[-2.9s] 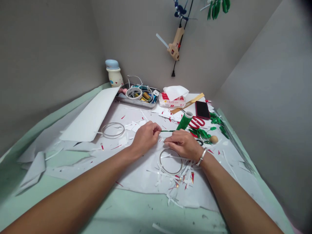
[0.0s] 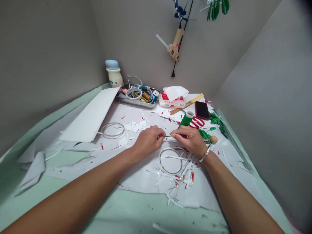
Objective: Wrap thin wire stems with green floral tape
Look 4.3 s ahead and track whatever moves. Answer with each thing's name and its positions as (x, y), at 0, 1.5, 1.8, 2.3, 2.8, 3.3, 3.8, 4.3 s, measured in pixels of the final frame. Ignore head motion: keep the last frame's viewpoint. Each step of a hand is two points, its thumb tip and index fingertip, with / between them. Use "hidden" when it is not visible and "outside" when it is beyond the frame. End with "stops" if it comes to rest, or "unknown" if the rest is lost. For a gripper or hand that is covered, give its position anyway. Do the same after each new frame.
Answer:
thin wire stem wrapped in green: (168, 136) (163, 113) (168, 117) (170, 125) (169, 125) (168, 127) (166, 133) (167, 125)
left hand: (162, 138)/(165, 139) (157, 124)/(156, 122) (161, 126)/(159, 124) (163, 130)/(163, 129) (160, 129)/(163, 128) (159, 130)/(162, 131) (160, 132)/(163, 134) (157, 129)/(160, 129)
right hand: (173, 136)/(170, 137) (206, 109)/(197, 110) (178, 126)/(174, 117) (166, 136)/(163, 131) (166, 138)/(162, 136) (167, 139)/(164, 138) (172, 134)/(169, 135) (169, 138)/(166, 138)

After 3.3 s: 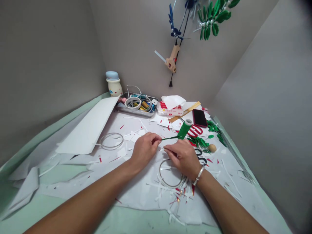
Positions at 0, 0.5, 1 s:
right hand: (167, 151)/(164, 150) (172, 146)/(169, 146) (169, 150)/(166, 150)

